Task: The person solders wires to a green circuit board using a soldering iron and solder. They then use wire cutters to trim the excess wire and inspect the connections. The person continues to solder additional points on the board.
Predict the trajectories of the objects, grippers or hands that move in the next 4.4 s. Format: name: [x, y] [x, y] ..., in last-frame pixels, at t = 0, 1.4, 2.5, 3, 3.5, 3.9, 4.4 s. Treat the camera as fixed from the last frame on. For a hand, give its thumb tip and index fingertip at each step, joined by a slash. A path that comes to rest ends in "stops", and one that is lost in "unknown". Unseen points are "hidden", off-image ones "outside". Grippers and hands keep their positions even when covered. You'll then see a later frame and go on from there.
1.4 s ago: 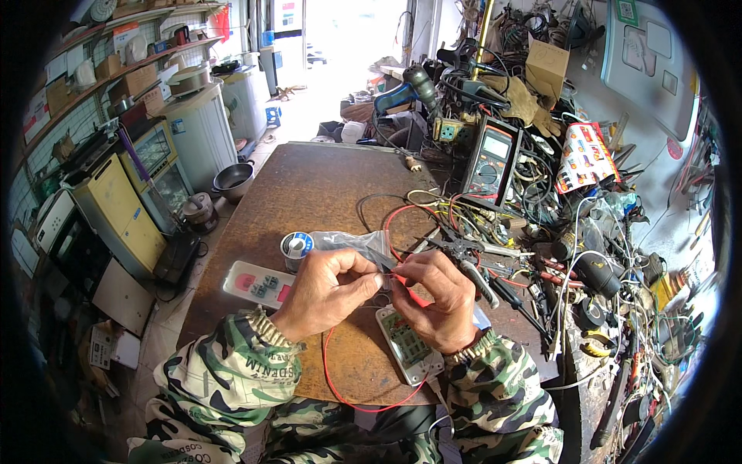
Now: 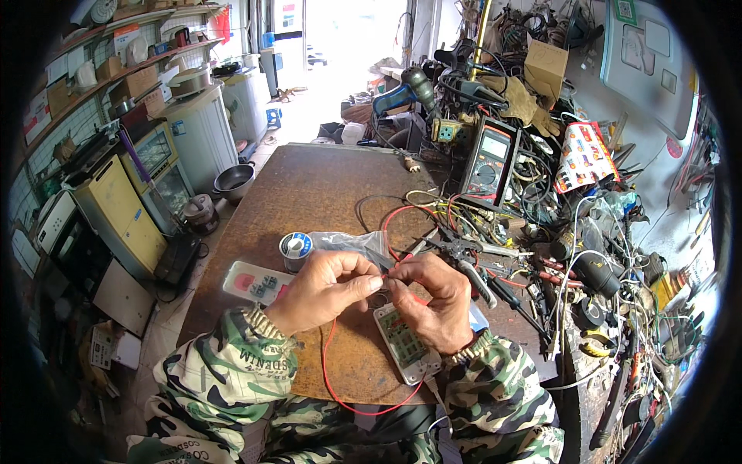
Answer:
small electronic component with wire leads: [385, 277] [388, 280] [388, 277] [386, 280] [409, 302] [404, 320] [399, 316]
left hand: [377, 283]/[377, 285] [384, 288]/[381, 288] [378, 276]/[377, 285] [381, 280]/[376, 289] [374, 280]/[370, 278] [374, 323]/[368, 319] [382, 314]/[381, 308]
right hand: [393, 287]/[396, 275] [395, 285]/[393, 284] [400, 277]/[393, 283] [391, 286]/[390, 287] [418, 310]/[415, 305] [420, 326]/[413, 315] [410, 323]/[403, 316]

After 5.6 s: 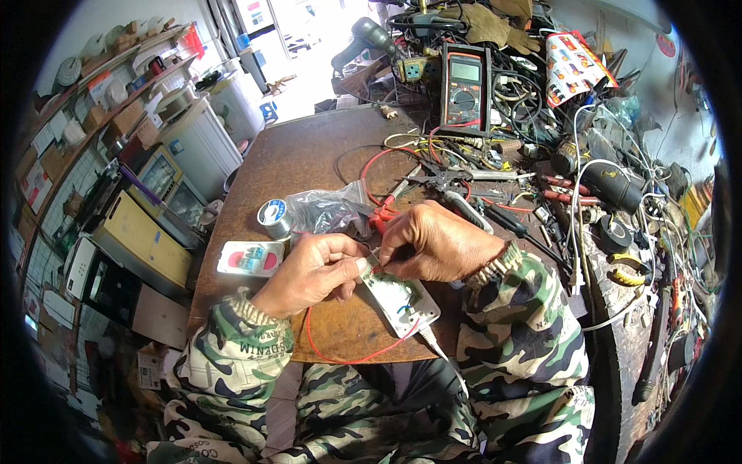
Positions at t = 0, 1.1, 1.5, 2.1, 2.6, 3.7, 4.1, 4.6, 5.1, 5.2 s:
left hand: [366, 262]/[366, 269] [356, 254]/[365, 257] [355, 255]/[364, 260] [357, 260]/[363, 270] [358, 261]/[369, 266] [359, 257]/[371, 256] [359, 258]/[371, 252] [372, 268]/[374, 262] [368, 266]/[369, 272] [368, 265]/[371, 270]
right hand: [396, 274]/[387, 265] [384, 265]/[377, 260] [384, 266]/[376, 260] [389, 272]/[377, 263] [383, 275]/[374, 267] [379, 261]/[383, 246] [388, 252]/[379, 252] [385, 256]/[383, 255] stops

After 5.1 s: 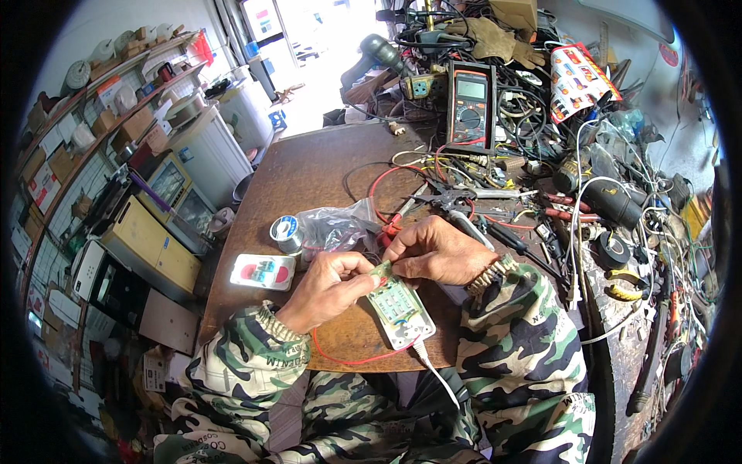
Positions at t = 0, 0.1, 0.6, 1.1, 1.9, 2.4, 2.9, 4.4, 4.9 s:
green circuit board: [394, 297] [394, 297] [395, 298] [393, 296] [402, 310] [411, 307] [403, 299] [392, 244] [393, 248]
white plastic case with cord: [401, 310] [401, 310] [401, 310] [400, 314] [408, 305] [424, 301] [451, 280] [434, 210] [438, 208]
left hand: [377, 281]/[378, 286] [377, 280]/[379, 285] [378, 279]/[379, 284] [380, 287]/[381, 282] [389, 315]/[384, 303] [395, 319]/[386, 291] [382, 305]/[390, 291] [374, 255]/[373, 232] [379, 258]/[378, 233]
right hand: [392, 273]/[385, 271] [392, 273]/[385, 271] [393, 276]/[389, 274] [395, 279]/[388, 272] [411, 322]/[418, 307] [416, 315]/[425, 307] [404, 327]/[400, 317] [399, 266]/[402, 225] [396, 247]/[394, 236]

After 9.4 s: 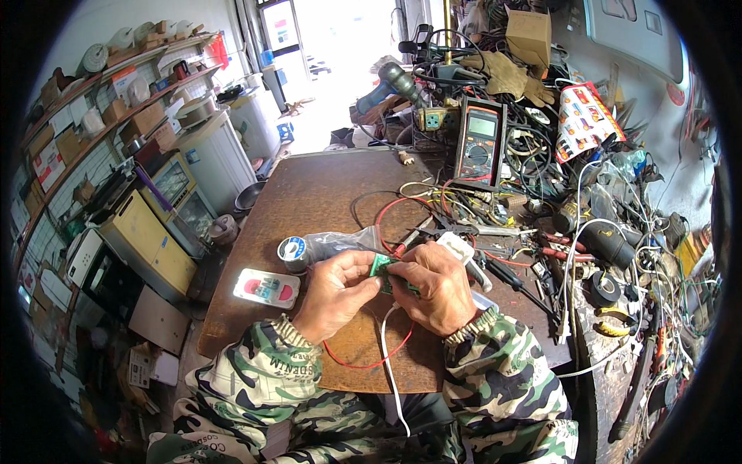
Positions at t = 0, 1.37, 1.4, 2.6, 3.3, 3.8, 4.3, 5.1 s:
white plastic case with cord: [450, 251] [442, 283] stops
right hand: [397, 286]/[395, 269] [412, 269]/[414, 249] [413, 266]/[414, 248] unknown

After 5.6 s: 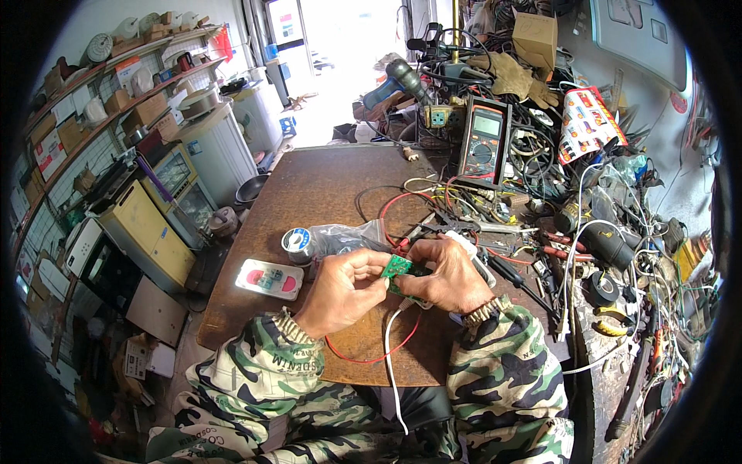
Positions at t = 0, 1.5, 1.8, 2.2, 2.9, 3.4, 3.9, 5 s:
green circuit board: [401, 275] [404, 278] [412, 278] [416, 288] [387, 283] [406, 300] stops
left hand: [386, 282]/[394, 263] [379, 275]/[385, 262] [386, 276]/[392, 257] [387, 272]/[392, 250] [353, 248]/[355, 245] [320, 242]/[326, 232] [367, 308]/[370, 282] [376, 293]/[374, 296]
right hand: [403, 280]/[407, 269] [442, 231]/[443, 225] [462, 227]/[459, 220] [620, 352]/[622, 349] unknown

